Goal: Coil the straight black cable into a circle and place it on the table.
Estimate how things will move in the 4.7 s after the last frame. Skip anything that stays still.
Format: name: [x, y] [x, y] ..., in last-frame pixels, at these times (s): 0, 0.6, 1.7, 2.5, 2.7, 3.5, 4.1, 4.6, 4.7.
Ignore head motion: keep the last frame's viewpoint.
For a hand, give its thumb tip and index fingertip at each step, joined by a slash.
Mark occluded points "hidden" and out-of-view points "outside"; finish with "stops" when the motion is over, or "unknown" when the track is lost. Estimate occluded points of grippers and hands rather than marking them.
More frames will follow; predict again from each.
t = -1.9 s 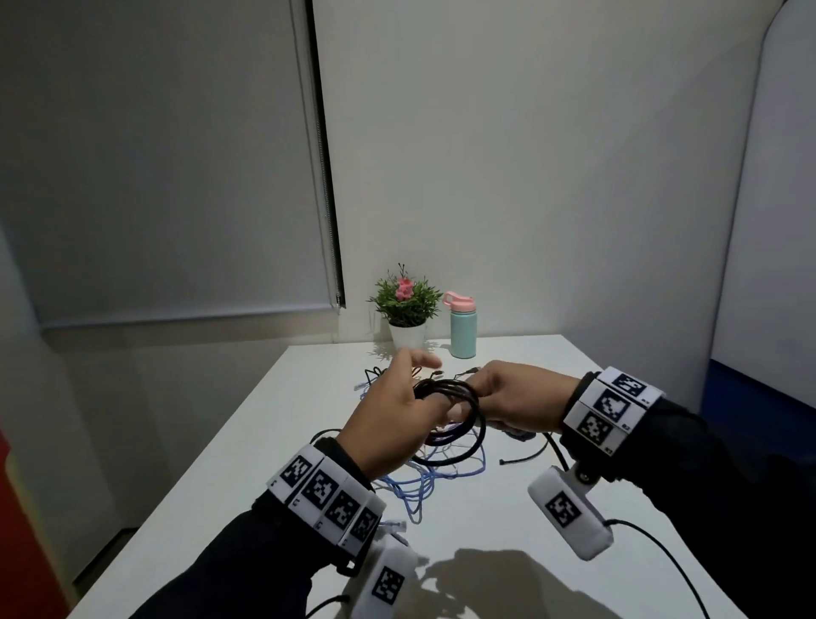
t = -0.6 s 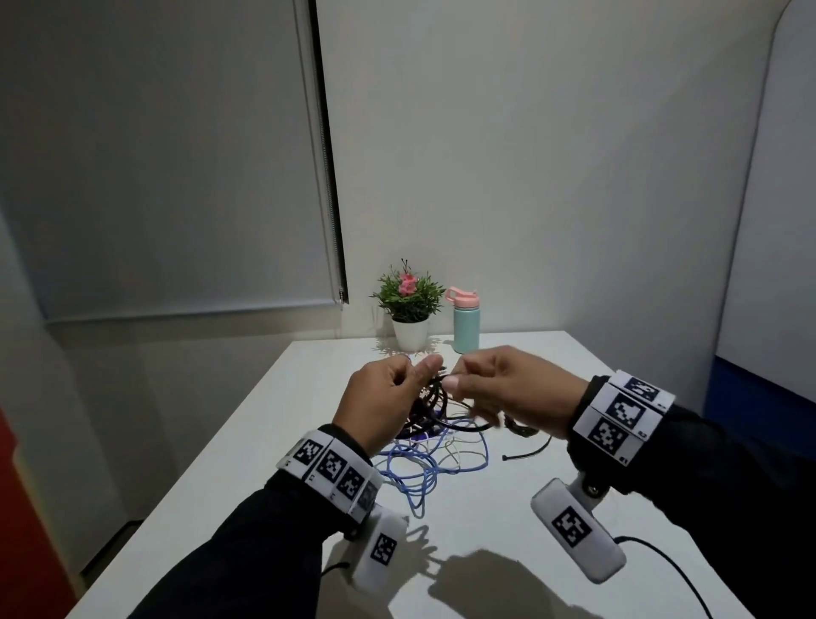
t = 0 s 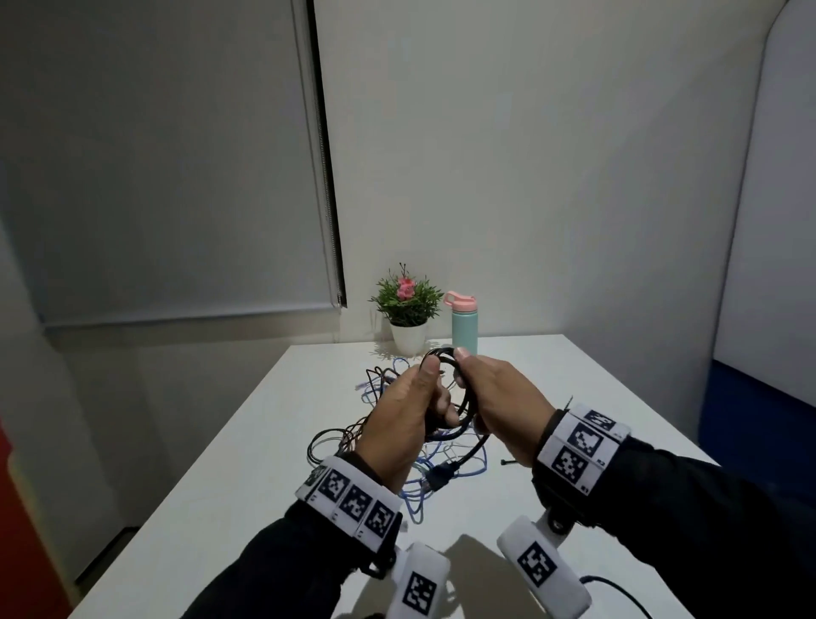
thick black cable: [451, 396] [465, 458] [428, 382] [438, 385] [428, 378] [444, 395] [444, 378] stops
left hand: [438, 357]/[446, 389] [448, 426]/[455, 421] [421, 351]/[421, 368] [433, 357]/[424, 367] [418, 340]/[421, 360] [438, 361]/[427, 381] [440, 344]/[444, 361] stops
right hand: [457, 347]/[458, 390] [438, 397]/[451, 404] [439, 398]/[433, 381] [446, 363]/[465, 388] [449, 346]/[459, 371] [477, 347]/[466, 345] [451, 377]/[454, 360] [457, 377]/[470, 351] [462, 375]/[471, 351]

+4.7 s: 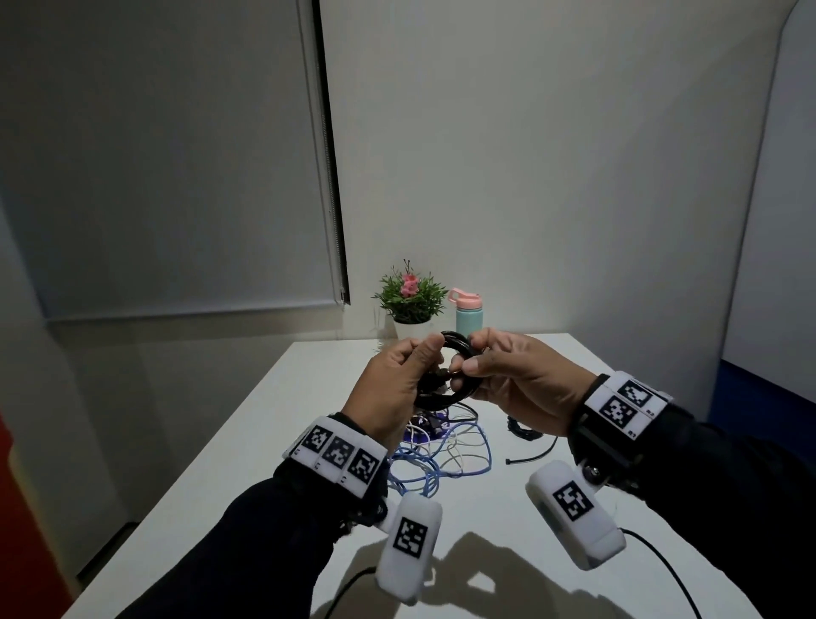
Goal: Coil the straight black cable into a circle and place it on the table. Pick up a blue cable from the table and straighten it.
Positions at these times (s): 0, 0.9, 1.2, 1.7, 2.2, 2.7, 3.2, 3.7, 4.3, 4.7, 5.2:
thick black cable: [445, 371] [473, 362] [470, 369] [521, 429] stops
blue network cable: [431, 462] [431, 462] [431, 462] [431, 462] [390, 461] [371, 452] [426, 394] [441, 362] [445, 385] [443, 383] [439, 391]
left hand: [441, 337]/[445, 357] [459, 345]/[456, 354] [455, 337]/[461, 350] [420, 465]/[416, 467] [420, 516]/[410, 515] [381, 463]/[367, 449] [436, 434]/[420, 406] [395, 392]/[400, 395] [424, 359]/[423, 370] [411, 368]/[410, 368] [405, 370]/[395, 381]
right hand: [467, 370]/[476, 346] [485, 365]/[484, 344] [483, 371]/[480, 348] [541, 426]/[540, 411] [440, 425]/[436, 421] [421, 432]/[419, 425] [467, 365]/[469, 361] [485, 337]/[490, 329] [482, 354]/[493, 346] [493, 345]/[516, 340] [496, 348]/[509, 358]

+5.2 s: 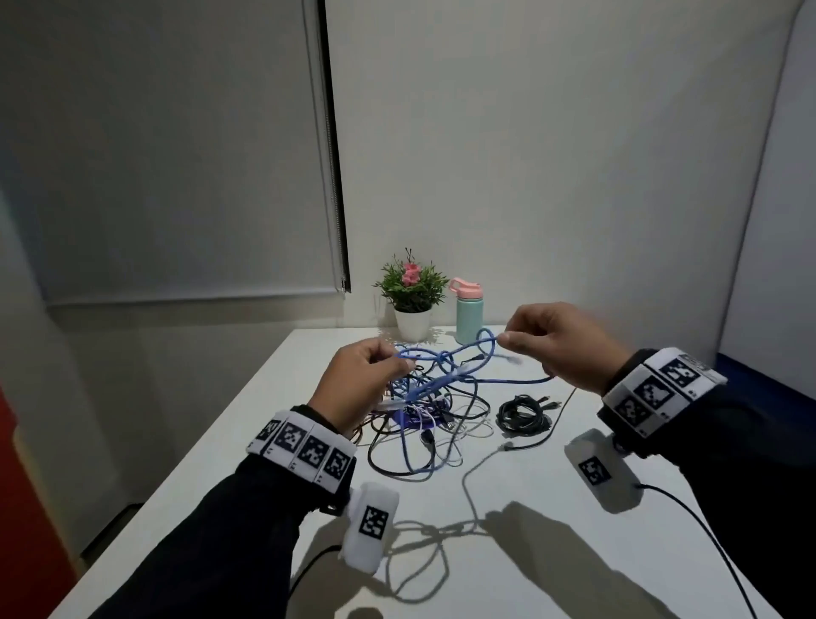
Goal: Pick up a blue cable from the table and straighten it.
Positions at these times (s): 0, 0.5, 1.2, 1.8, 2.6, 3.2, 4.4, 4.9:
blue network cable: [449, 373] [460, 427] [450, 360] [440, 399] [438, 346] [461, 366] [478, 338] [482, 358]
left hand: [408, 356]/[398, 367] [437, 348]/[445, 364] [421, 401]/[418, 426] [416, 340]/[439, 363] [377, 319]/[369, 352] [424, 328]/[438, 329] [424, 357]/[450, 336] [481, 374]/[492, 331]
right hand: [499, 336]/[512, 346] [451, 401]/[443, 372] [562, 260]/[588, 270] [451, 423]/[446, 398] [530, 320]/[540, 330] [477, 354]/[464, 324] [505, 323]/[550, 326] [486, 328]/[510, 344]

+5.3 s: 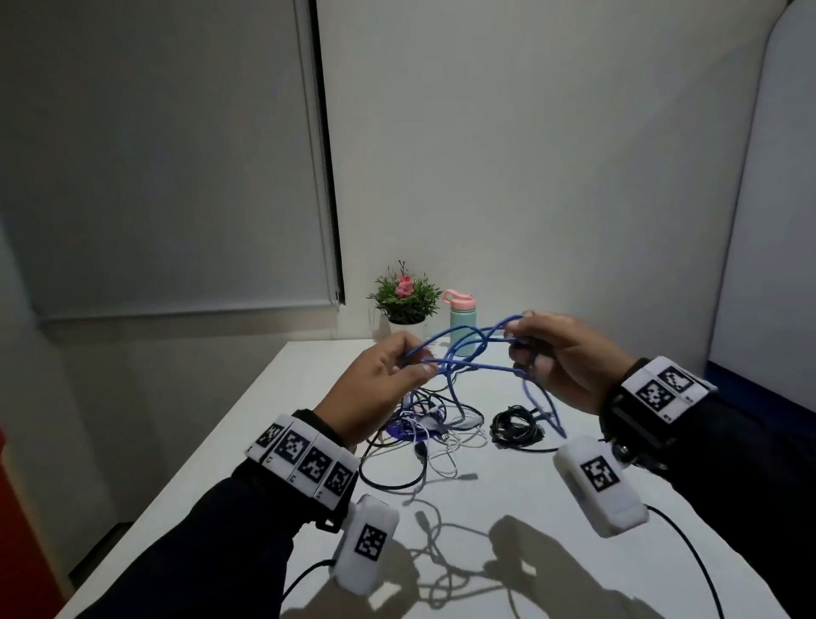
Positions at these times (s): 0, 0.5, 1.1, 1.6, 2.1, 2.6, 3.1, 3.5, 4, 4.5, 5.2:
blue network cable: [465, 355] [454, 349] [456, 359] [463, 366] [450, 398] [473, 391] [482, 397] [480, 377] [463, 384] [428, 372] [443, 353]
left hand: [434, 367]/[427, 371] [413, 393]/[402, 402] [421, 398]/[410, 371] [437, 369]/[423, 373] [414, 368]/[423, 381] [402, 369]/[415, 378] [354, 393]/[371, 408] [433, 367]/[405, 418] [413, 365]/[392, 403] [387, 361]/[368, 387] [408, 333]/[411, 360]
right hand: [508, 332]/[525, 335] [533, 345]/[534, 341] [526, 341]/[529, 358] [523, 311]/[517, 327] [524, 353]/[509, 348] [502, 337]/[497, 343] [540, 330]/[528, 340] [505, 318]/[482, 339] [537, 313]/[543, 338] [538, 311]/[559, 315] [456, 394]/[459, 397]

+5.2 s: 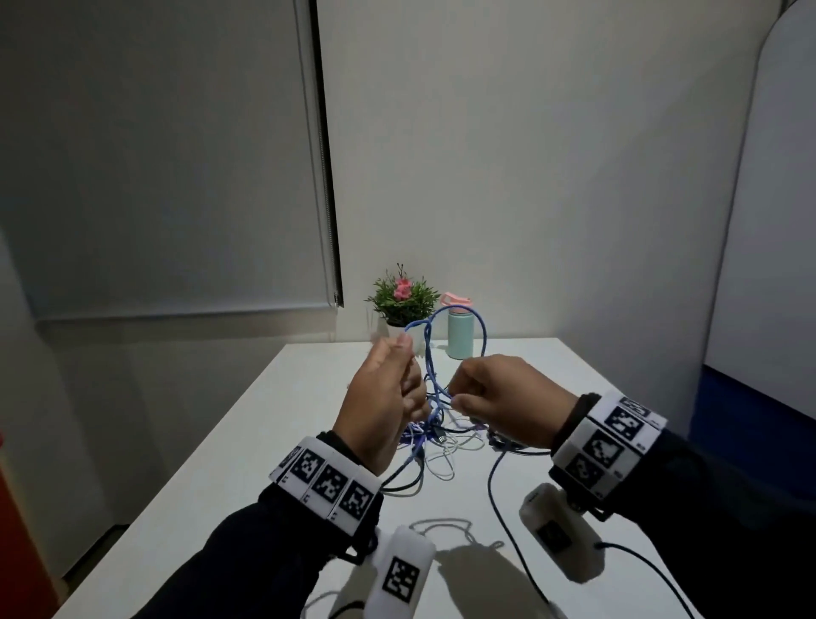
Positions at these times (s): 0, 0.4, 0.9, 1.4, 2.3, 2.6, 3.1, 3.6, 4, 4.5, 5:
blue network cable: [440, 355] [439, 354] [438, 352] [452, 346] [442, 387] [454, 418] [458, 354] [482, 379] [456, 323] [418, 386] [475, 412]
left hand: [406, 335]/[409, 361] [379, 338]/[363, 358] [357, 344]/[349, 365] [326, 349]/[324, 370] [393, 357]/[402, 371] [434, 376]/[419, 375] [363, 368]/[373, 374] [353, 407]/[363, 392] [332, 403]/[338, 401] [352, 373]/[377, 370] [414, 349]/[433, 357]
right hand: [452, 395]/[456, 398] [525, 330]/[565, 329] [554, 295]/[572, 305] [580, 288]/[597, 305] [433, 375]/[444, 371] [440, 384]/[434, 390] [513, 308]/[532, 313] [522, 314]/[548, 325] [591, 253]/[573, 267] [529, 352]/[543, 373] [452, 334]/[453, 400]

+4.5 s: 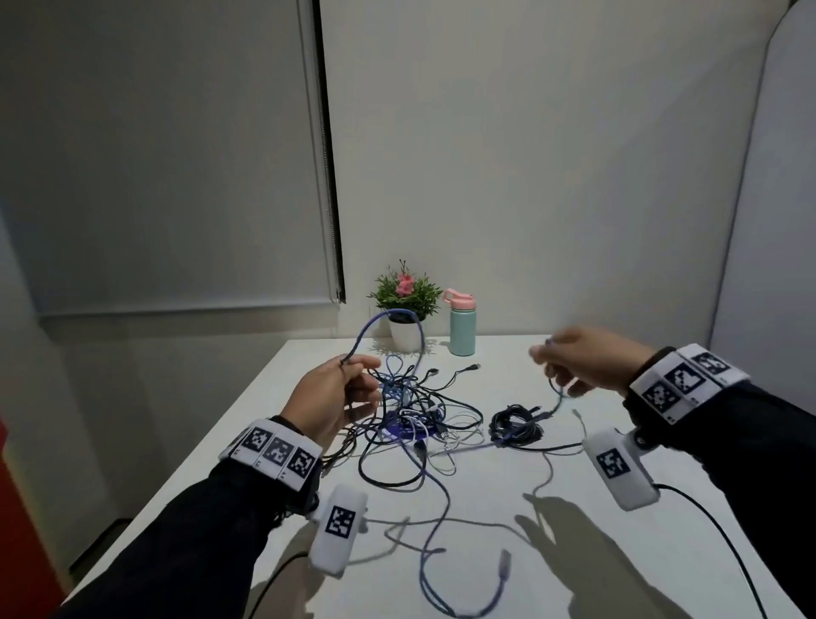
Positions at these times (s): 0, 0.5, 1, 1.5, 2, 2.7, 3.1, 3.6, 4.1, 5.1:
blue network cable: [421, 383] [479, 408] [471, 363] [479, 433] [476, 439] [468, 474] [433, 454] [439, 399] [432, 394] [391, 343]
left hand: [354, 370]/[380, 367] [417, 345]/[436, 353] [494, 405]/[489, 411] [431, 395]/[439, 408] [435, 455]/[430, 477] [415, 399]/[433, 402] [420, 351]/[459, 355] [431, 361]/[465, 367] [417, 377]/[434, 426] [395, 300]/[422, 292]
right hand: [532, 348]/[546, 370] [456, 330]/[457, 397] [530, 251]/[510, 296] [518, 349]/[542, 333] [490, 363]/[491, 379] [448, 433]/[468, 439] [426, 451]/[435, 469] [447, 378]/[449, 392] [457, 385]/[460, 391] [436, 446]/[436, 449]

